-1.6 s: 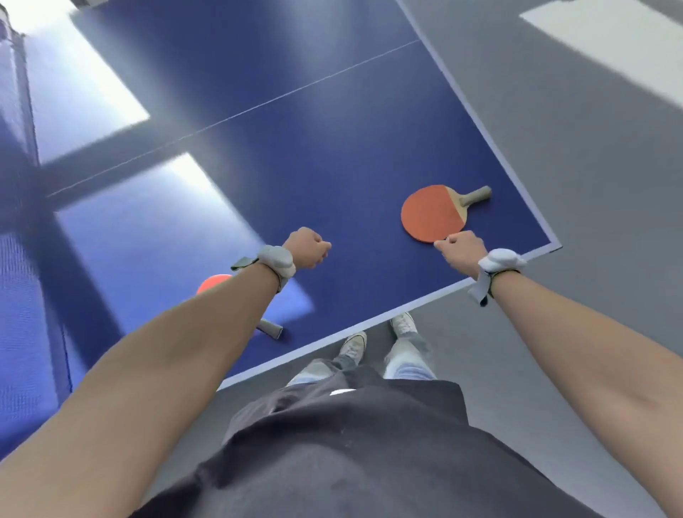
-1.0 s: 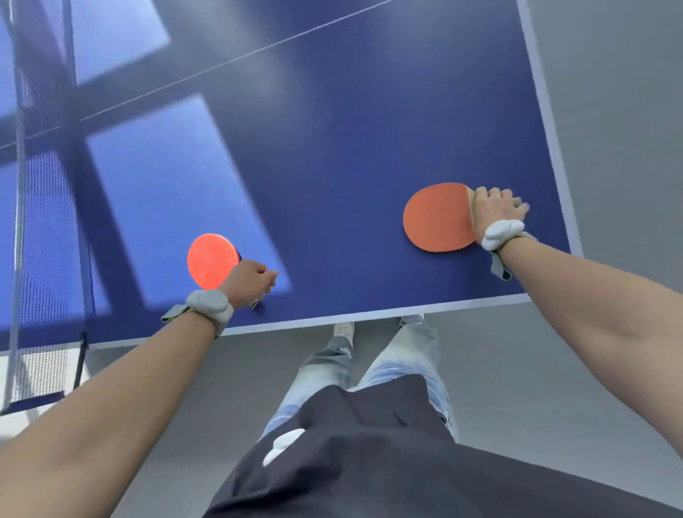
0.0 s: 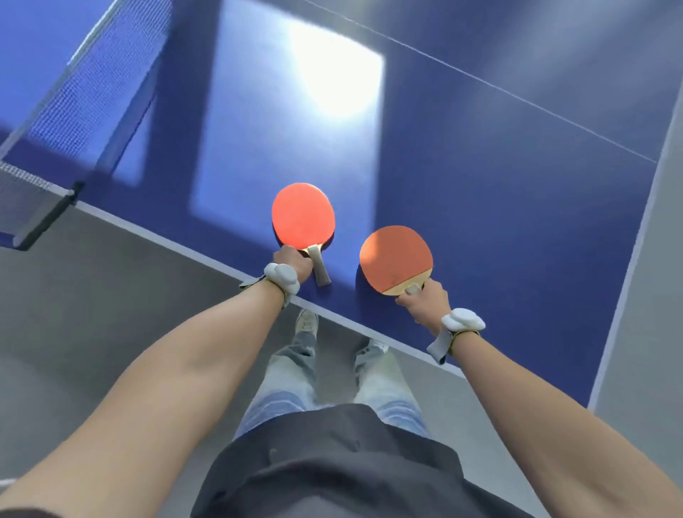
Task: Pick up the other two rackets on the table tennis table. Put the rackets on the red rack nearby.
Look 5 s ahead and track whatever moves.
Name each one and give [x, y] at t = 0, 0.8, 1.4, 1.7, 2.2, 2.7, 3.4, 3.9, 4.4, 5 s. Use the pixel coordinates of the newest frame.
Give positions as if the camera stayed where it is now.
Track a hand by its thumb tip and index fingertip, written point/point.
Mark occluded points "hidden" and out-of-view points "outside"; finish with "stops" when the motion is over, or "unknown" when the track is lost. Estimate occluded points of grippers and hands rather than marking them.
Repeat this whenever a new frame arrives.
orange-faced table tennis racket: [399, 265] [384, 224] [155, 217] outside outside outside outside outside outside outside
red racket with dark handle: [305, 221] [277, 213] [38, 263] outside outside outside outside outside outside outside
left hand: [307, 258]/[302, 267] [278, 247]/[285, 250] [68, 309]/[36, 328] outside outside outside outside outside outside outside
right hand: [402, 300]/[411, 300] [385, 262]/[394, 261] [202, 247]/[211, 246] outside/[18, 262] outside outside outside outside outside outside

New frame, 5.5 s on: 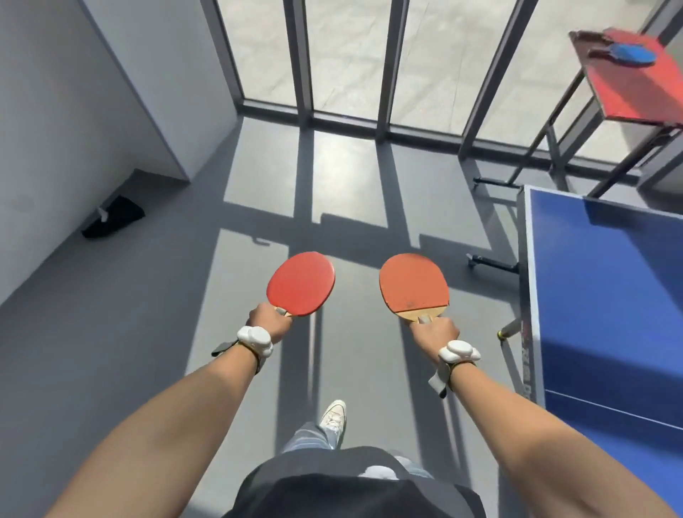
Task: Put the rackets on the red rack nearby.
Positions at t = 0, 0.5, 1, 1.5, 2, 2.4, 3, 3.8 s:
orange-faced table tennis racket: [415, 289] [468, 206] [481, 127] [523, 95] [564, 76] [603, 78] [611, 78] [609, 81]
red racket with dark handle: [299, 286] [381, 171] [410, 90] [466, 50] [523, 27] [585, 25] [601, 31] [601, 36]
left hand: [285, 324]/[278, 328] [376, 185]/[365, 192] [410, 101]/[397, 112] [462, 57]/[453, 66] [516, 36]/[503, 41] [566, 30]/[561, 31] [584, 29]/[580, 30] [585, 33]/[582, 34]
right hand: [411, 322]/[416, 337] [459, 207]/[463, 218] [475, 118]/[478, 130] [510, 84]/[509, 89] [552, 62]/[551, 67] [581, 56]/[580, 59] [591, 44]/[589, 53] [590, 48]/[587, 61]

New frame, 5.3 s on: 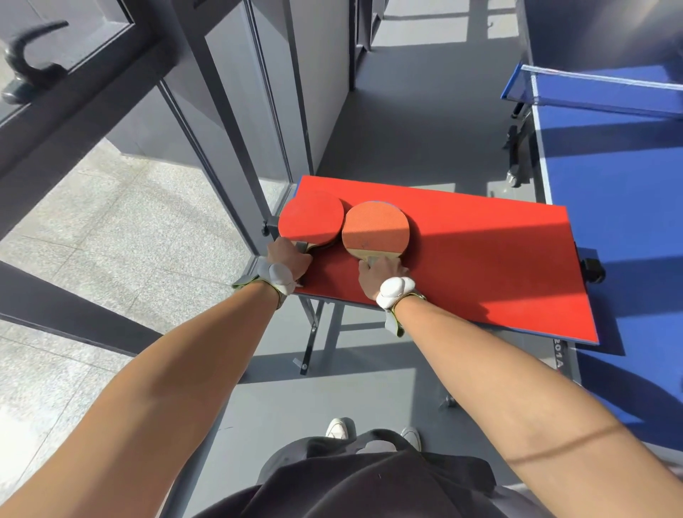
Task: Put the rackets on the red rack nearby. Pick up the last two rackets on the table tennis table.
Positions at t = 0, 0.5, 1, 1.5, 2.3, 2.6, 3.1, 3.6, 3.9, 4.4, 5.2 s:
left hand: [306, 258]/[299, 256] [302, 231]/[286, 238] [363, 245]/[362, 245] [457, 304]/[460, 307] outside outside outside outside outside outside outside
right hand: [365, 261]/[369, 271] [379, 249]/[389, 262] [447, 295]/[444, 289] [524, 345]/[512, 354] outside outside outside outside outside outside outside

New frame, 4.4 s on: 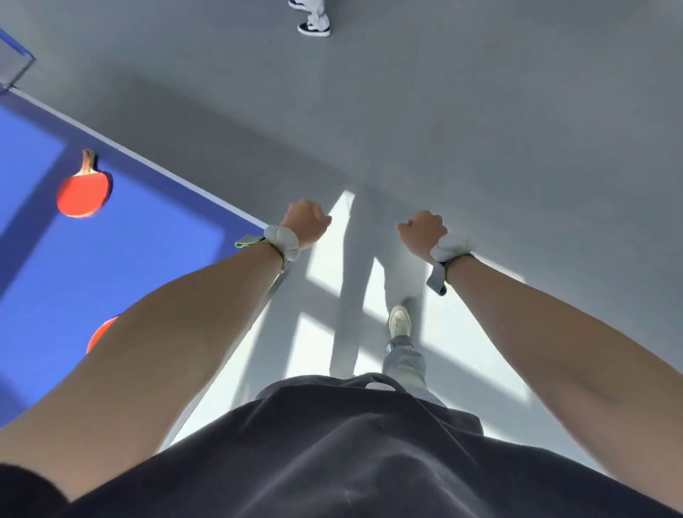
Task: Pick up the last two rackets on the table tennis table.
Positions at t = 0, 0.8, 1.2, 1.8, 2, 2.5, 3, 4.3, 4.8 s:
red racket with orange-striped wooden handle: [83, 191] [83, 191] [83, 191] [83, 191] [83, 191] [97, 202] [115, 258] [171, 238] [170, 257]
glossy red racket with brown handle: [109, 337] [109, 337] [109, 337] [109, 337] [109, 337] [109, 337] [109, 337] [109, 337] [121, 351]
left hand: [324, 216]/[322, 225] [224, 168]/[229, 176] [134, 209]/[142, 213] [75, 240]/[93, 247] [82, 230]/[95, 233] [71, 245]/[89, 250] [109, 263]/[125, 263] [149, 332]/[156, 335] [147, 369]/[138, 382]
right hand: [405, 226]/[408, 237] [281, 132]/[290, 125] [175, 139]/[182, 131] [96, 188]/[99, 180] [88, 168]/[81, 169] [110, 169]/[99, 172] [138, 225]/[131, 224] [199, 223]/[196, 215] [194, 253]/[195, 241]

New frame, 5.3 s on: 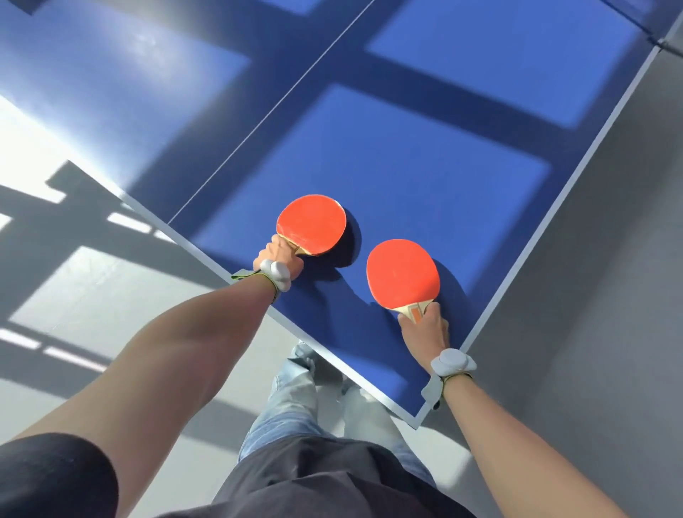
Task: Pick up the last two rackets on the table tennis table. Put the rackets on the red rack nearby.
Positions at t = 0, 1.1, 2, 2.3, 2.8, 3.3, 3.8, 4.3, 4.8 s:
red racket with orange-striped wooden handle: [404, 279] [125, 256] outside outside outside outside outside outside outside
glossy red racket with brown handle: [309, 226] outside outside outside outside outside outside outside outside
left hand: [290, 261]/[278, 249] outside outside outside outside outside outside outside outside
right hand: [404, 316]/[419, 316] [149, 304]/[174, 286] outside outside outside outside outside outside outside

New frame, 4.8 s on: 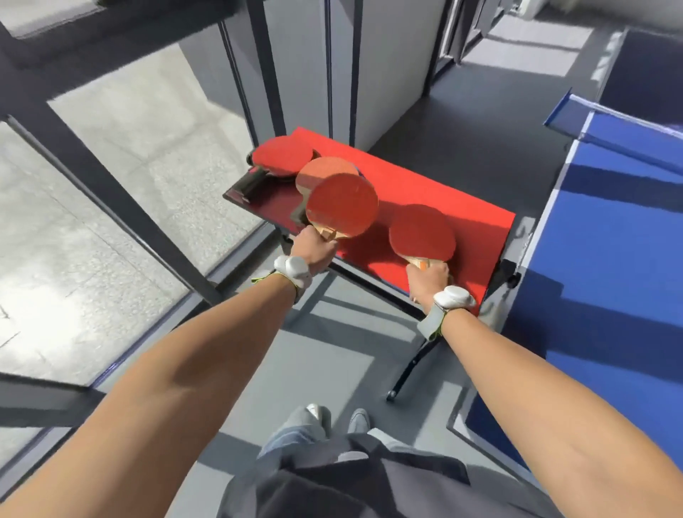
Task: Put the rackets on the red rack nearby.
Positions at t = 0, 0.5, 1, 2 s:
red racket with orange-striped wooden handle: [423, 238] [445, 238] [437, 234] [434, 231]
glossy red racket with brown handle: [340, 209] [380, 204] stops
left hand: [334, 241]/[327, 247] [368, 230]/[367, 233] [364, 229]/[361, 222] [381, 216]/[373, 222]
right hand: [413, 270]/[415, 272] [424, 257]/[437, 268] [415, 253]/[431, 267] [435, 243]/[427, 249]

